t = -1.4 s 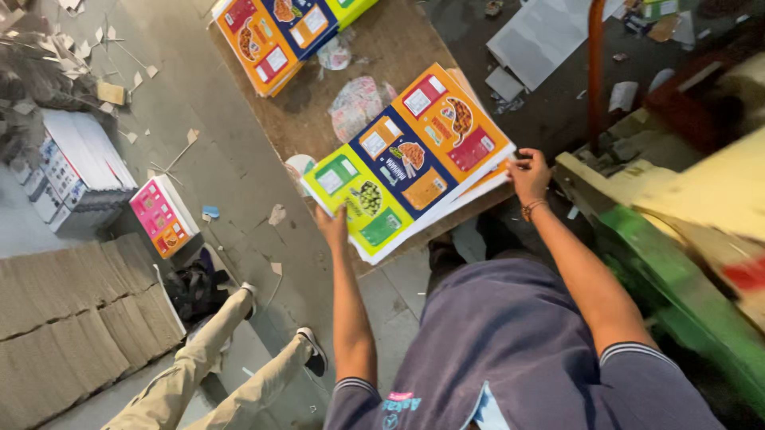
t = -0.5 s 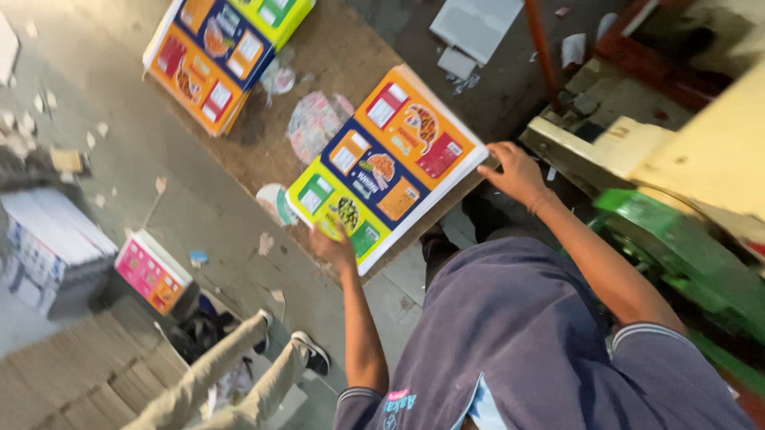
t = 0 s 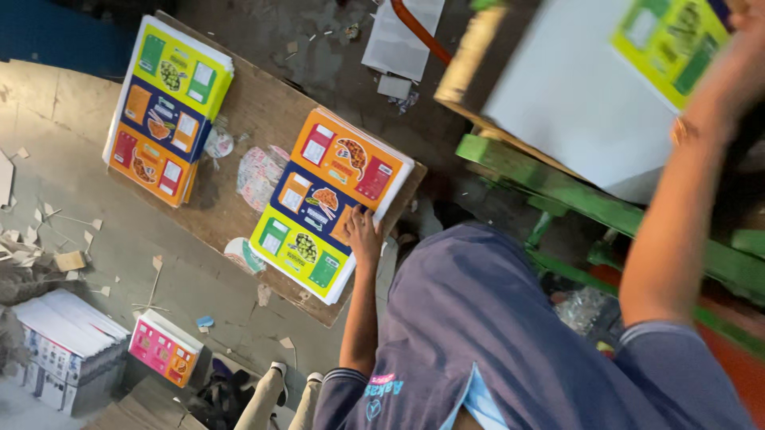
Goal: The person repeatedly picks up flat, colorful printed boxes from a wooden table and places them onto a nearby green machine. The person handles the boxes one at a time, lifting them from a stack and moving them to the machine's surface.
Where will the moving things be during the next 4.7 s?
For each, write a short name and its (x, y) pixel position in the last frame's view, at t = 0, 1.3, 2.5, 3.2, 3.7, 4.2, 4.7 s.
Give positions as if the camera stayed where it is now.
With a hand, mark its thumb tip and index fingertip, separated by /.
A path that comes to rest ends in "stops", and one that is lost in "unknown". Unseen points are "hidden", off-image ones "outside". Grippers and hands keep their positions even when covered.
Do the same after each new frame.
colorful printed box sheet: (687, 30) (327, 198) (329, 206) hidden hidden hidden hidden
colorful printed box sheet: hidden hidden outside (331, 201) stops
left hand: (383, 220)/(368, 205) (330, 270)/(291, 278) (392, 181)/(396, 162) (281, 266)/(264, 263) (282, 255)/(264, 262) (302, 247)/(297, 240) (408, 188)/(407, 210)
right hand: (703, 24)/outside (399, 161)/(404, 139) (533, 63)/(578, 34) (420, 154)/(427, 140) (406, 160)/(409, 150) (419, 175)/(419, 168) outside

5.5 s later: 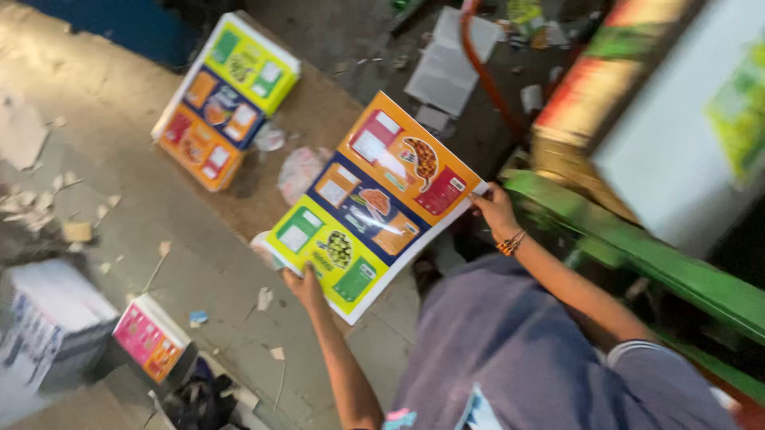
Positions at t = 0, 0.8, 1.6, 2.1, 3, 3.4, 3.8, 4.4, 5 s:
colorful printed box sheet: (741, 107) hidden outside (440, 153) (344, 206) (344, 204) (361, 216) stops
left hand: (311, 256)/(295, 252) (316, 260)/(299, 261) (461, 224)/(463, 203) (358, 208)/(350, 202) (314, 268)/(302, 271) (326, 258)/(302, 270) (373, 256)/(347, 257) (388, 264)/(378, 255) (388, 264)/(381, 257)
right hand: (470, 189)/(476, 186) (446, 183)/(453, 166) (759, 85)/outside (511, 202)/(500, 207) (447, 180)/(451, 173) (433, 191)/(441, 175) (457, 212)/(458, 208) (536, 268)/(542, 267) (541, 260)/(548, 262)

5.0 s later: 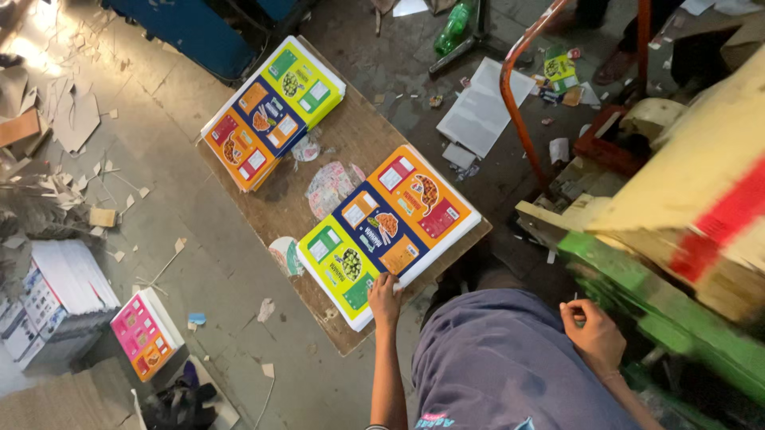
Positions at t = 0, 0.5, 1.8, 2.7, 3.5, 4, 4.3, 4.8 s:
colorful printed box sheet: hidden hidden (480, 188) (383, 232) (385, 234) (385, 234) (385, 234) hidden
colorful printed box sheet: hidden hidden (747, 98) hidden hidden (596, 130) (465, 178) (384, 228)
left hand: (402, 289)/(396, 280) (402, 292)/(393, 280) (401, 235)/(394, 226) (324, 277)/(300, 275) (337, 247)/(300, 252) (518, 221)/(511, 205) (393, 239)/(373, 230) (328, 274)/(300, 274)
right hand: (562, 305)/(569, 309) (566, 306)/(571, 304) (565, 239)/(556, 241) (467, 212)/(470, 206) (624, 269)/(640, 256) (575, 211)/(572, 211) (577, 242)/(566, 243) (464, 204)/(471, 197)

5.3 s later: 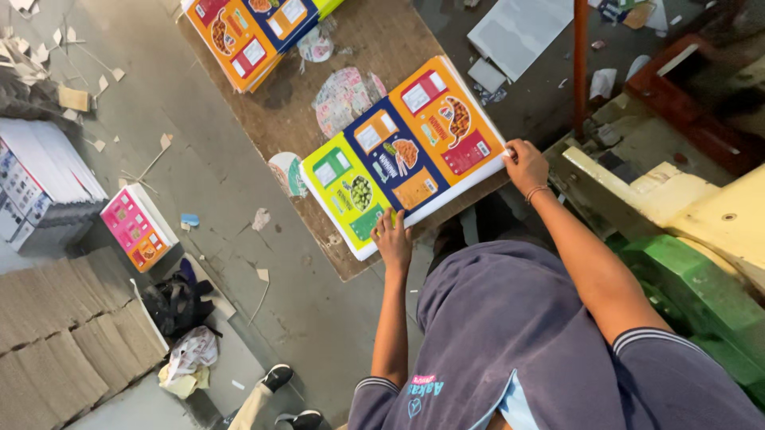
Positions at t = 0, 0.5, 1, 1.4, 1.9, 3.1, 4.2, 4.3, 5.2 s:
colorful printed box sheet: hidden hidden outside (552, 124) (417, 152) (403, 164) hidden hidden hidden
colorful printed box sheet: hidden hidden hidden outside hidden hidden (417, 157) (411, 157) (399, 161)
left hand: (414, 228)/(402, 206) (402, 230)/(395, 206) (427, 225)/(421, 202) (442, 173)/(416, 150) (349, 202)/(323, 198) (449, 206)/(437, 176) (341, 200)/(323, 191) (339, 196)/(323, 188) (343, 197)/(312, 197)
right hand: (499, 153)/(503, 142) (524, 183)/(540, 155) (762, 137)/outside (567, 201)/(566, 192) (508, 156)/(520, 148) (577, 216)/(588, 187) (525, 129)/(513, 137) (505, 136)/(506, 140) (480, 158)/(502, 134)

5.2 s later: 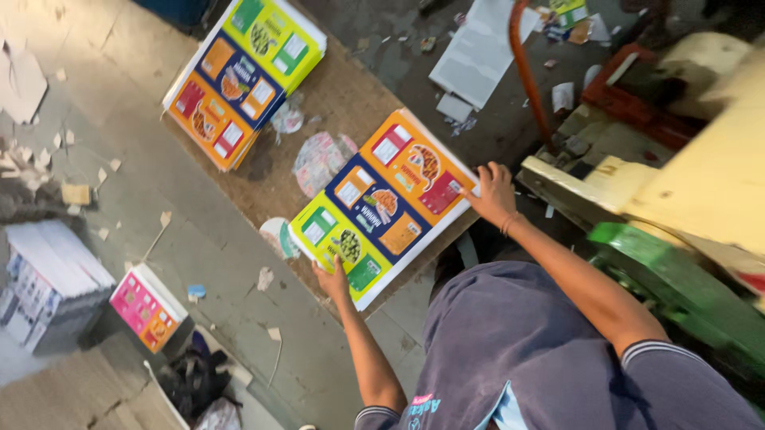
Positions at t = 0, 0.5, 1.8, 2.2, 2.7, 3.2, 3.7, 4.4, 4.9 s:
colorful printed box sheet: hidden outside (378, 200) (374, 203) (374, 203) (374, 203) hidden hidden hidden
colorful printed box sheet: hidden hidden hidden hidden outside (533, 143) (377, 214) (373, 205) (383, 211)
left hand: (336, 247)/(306, 252) (453, 199)/(430, 181) (323, 245)/(299, 240) (386, 245)/(360, 230) (424, 253)/(405, 227) (449, 187)/(439, 173) (321, 246)/(301, 243) (341, 253)/(311, 261) (439, 228)/(435, 220)
right hand: (458, 189)/(474, 164) outside (463, 184)/(473, 162) (460, 221)/(466, 189) outside (568, 201)/(540, 203) (480, 168)/(486, 161) (468, 182)/(479, 161) (726, 238)/(742, 230)

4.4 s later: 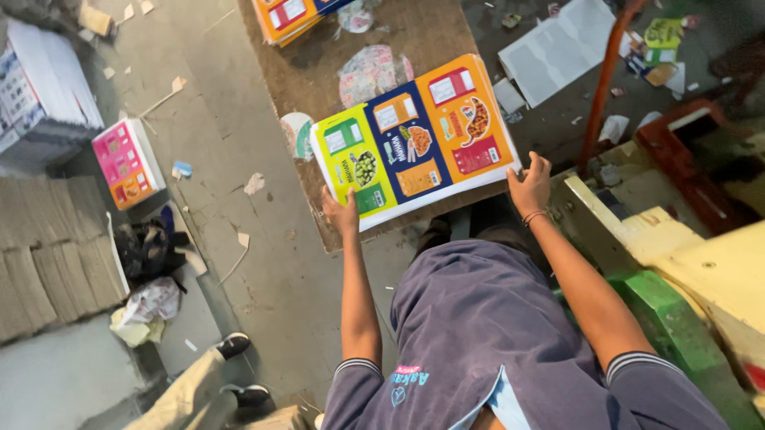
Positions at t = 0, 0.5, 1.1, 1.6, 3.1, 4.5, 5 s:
colorful printed box sheet: hidden hidden (632, 99) (415, 129) (454, 137) hidden hidden
colorful printed box sheet: hidden hidden outside hidden hidden (417, 149) (431, 156)
left hand: (354, 183)/(322, 178) (459, 197)/(458, 188) (511, 162)/(506, 147) (349, 173)/(334, 166) (371, 231)/(342, 203) (439, 241)/(449, 223) (392, 281)/(411, 252)
right hand: (507, 165)/(527, 149) (753, 297)/outside (646, 233)/(592, 217) (518, 143)/(526, 139) (560, 237)/(577, 211) (480, 236)/(516, 178) (492, 228)/(509, 213)

